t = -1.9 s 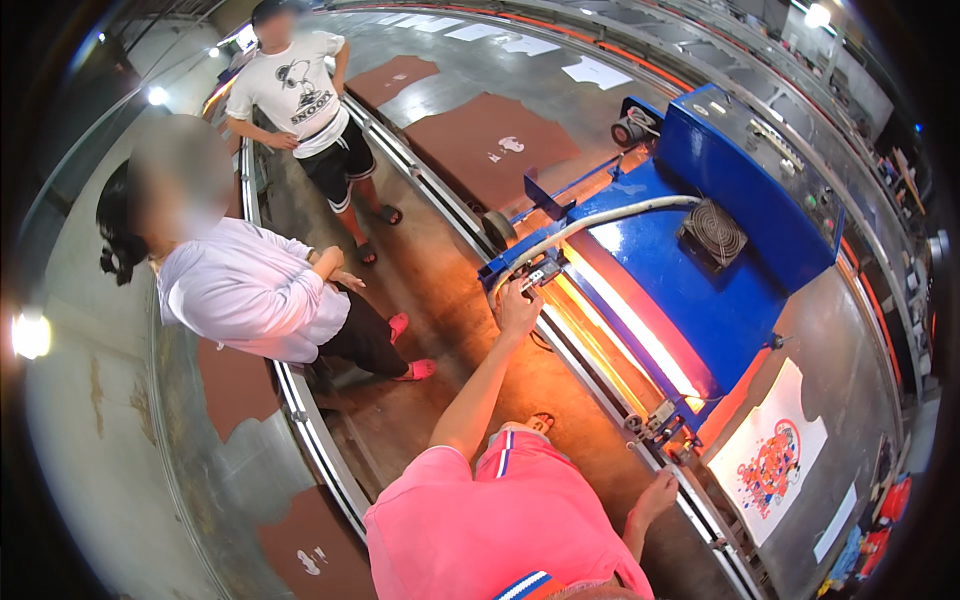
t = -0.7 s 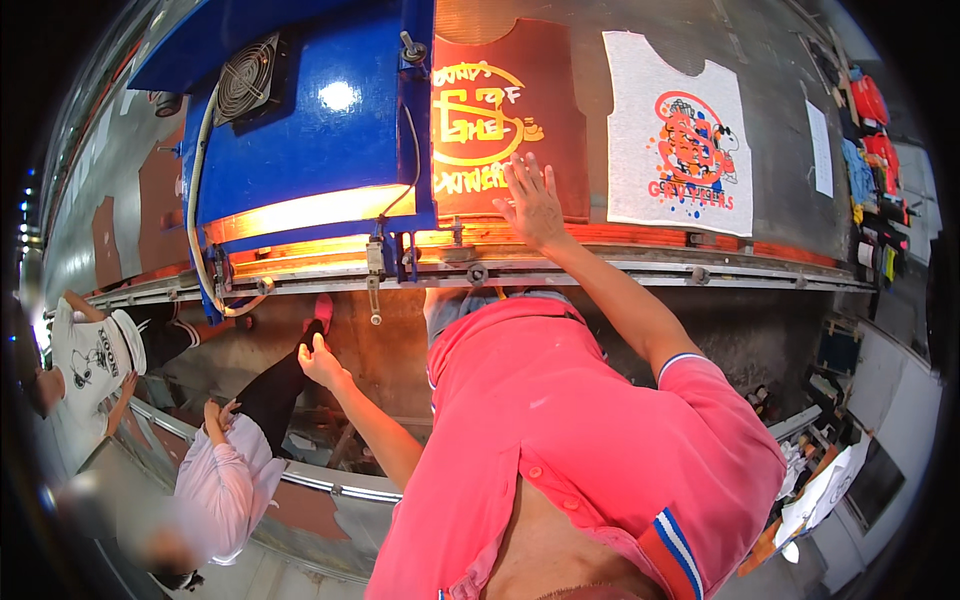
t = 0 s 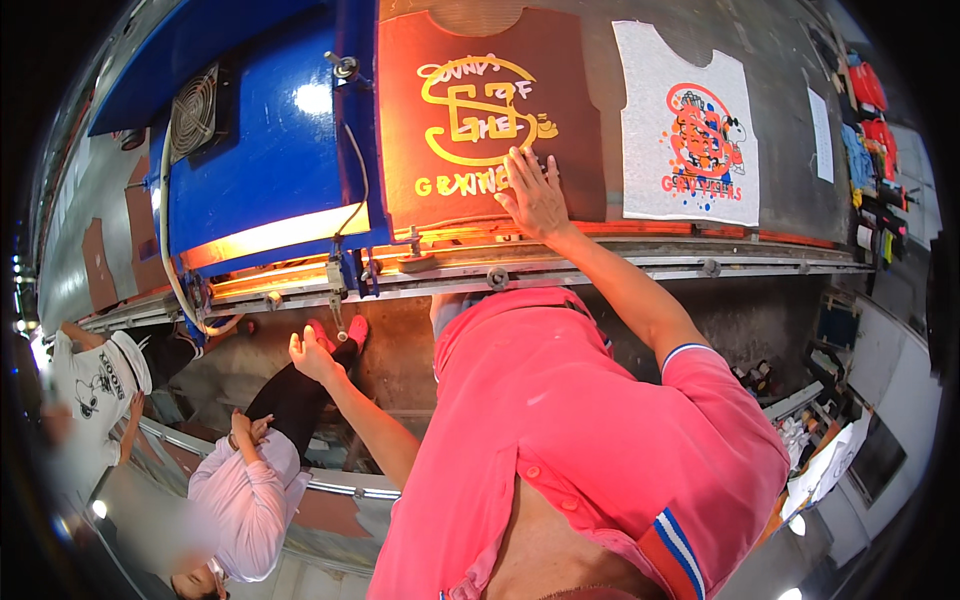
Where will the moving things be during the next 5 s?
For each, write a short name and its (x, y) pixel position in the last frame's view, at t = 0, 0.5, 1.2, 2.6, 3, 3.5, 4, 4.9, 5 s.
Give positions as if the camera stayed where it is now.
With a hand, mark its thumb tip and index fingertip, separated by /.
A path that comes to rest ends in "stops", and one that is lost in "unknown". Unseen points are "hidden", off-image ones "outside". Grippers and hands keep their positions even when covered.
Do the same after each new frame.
bundle of brown printed fabric and colorful cloth scraps: hidden hidden hidden (713, 469) (627, 353) (514, 182) (510, 186) (510, 207) (510, 207)
left hand: (306, 327)/(295, 333) (272, 316)/(257, 320) (495, 191)/(467, 151) (606, 262)/(610, 238) (620, 348)/(635, 333) (463, 178)/(493, 174) (454, 160)/(450, 171) (456, 178)/(446, 166) (455, 177)/(444, 169)
right hand: (502, 195)/(511, 159) (508, 188)/(517, 156) (616, 210)/(633, 191) (696, 465)/(699, 458) (643, 390)/(633, 383) (538, 230)/(538, 198) (555, 144)/(567, 152) (554, 170)/(558, 159) (555, 171)/(559, 163)

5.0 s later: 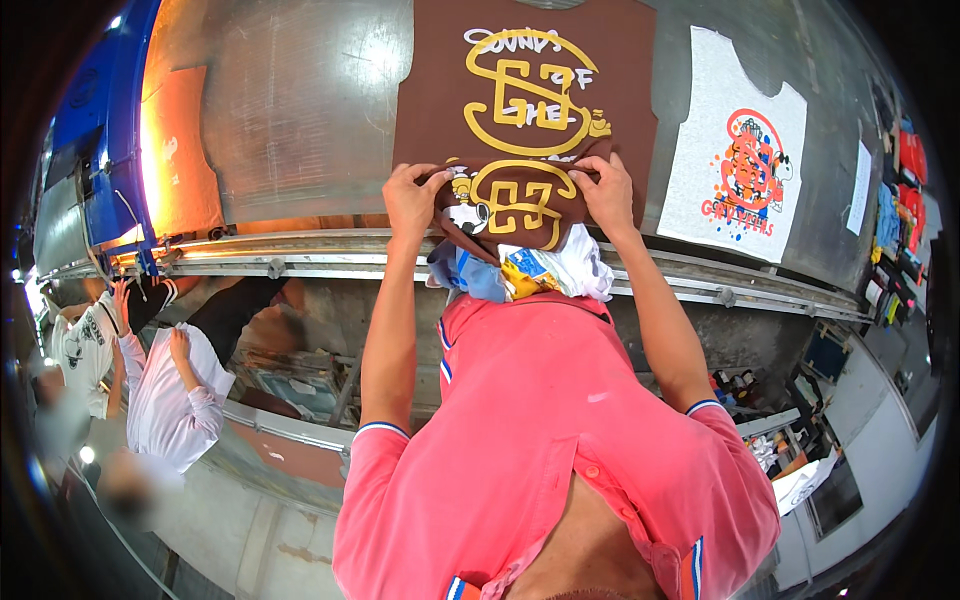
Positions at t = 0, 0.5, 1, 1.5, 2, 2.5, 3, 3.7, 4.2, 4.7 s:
left hand: (443, 175)/(428, 162) (459, 154)/(437, 151) (480, 156)/(449, 151) (531, 196)/(499, 151) (546, 207)/(511, 161) (547, 215)/(514, 163) (537, 208)/(502, 165) (446, 196)/(430, 176) (426, 215)/(417, 206) (424, 217)/(427, 223)
right hand: (575, 177)/(582, 166) (548, 169)/(561, 166) (543, 170)/(565, 177) (542, 169)/(562, 174) (549, 169)/(561, 168) (558, 166)/(568, 162) (552, 161)/(565, 158) (559, 172)/(568, 159) (565, 160)/(569, 155) (564, 159)/(569, 156)

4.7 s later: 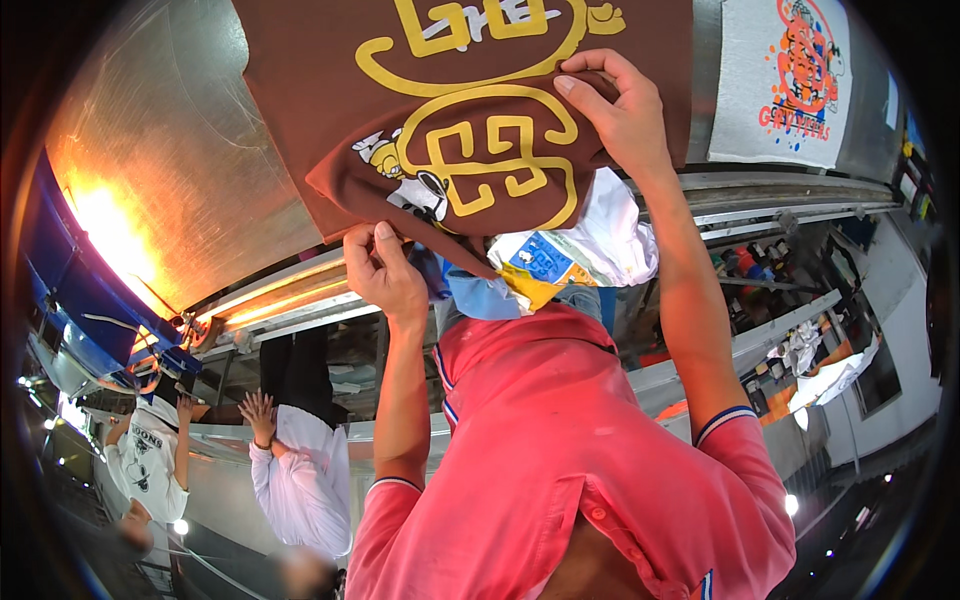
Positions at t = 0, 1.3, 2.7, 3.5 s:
bundle of brown printed fabric and colorful cloth scraps: (487, 187) (564, 233) (574, 169) (573, 163)
left hand: (378, 227)/(387, 229) (502, 184)/(494, 166) (534, 78)/(507, 86) (546, 86)/(513, 98)
right hand: (563, 80)/(567, 71) (648, 238)/(636, 194) (602, 29)/(622, 15) (596, 37)/(618, 20)

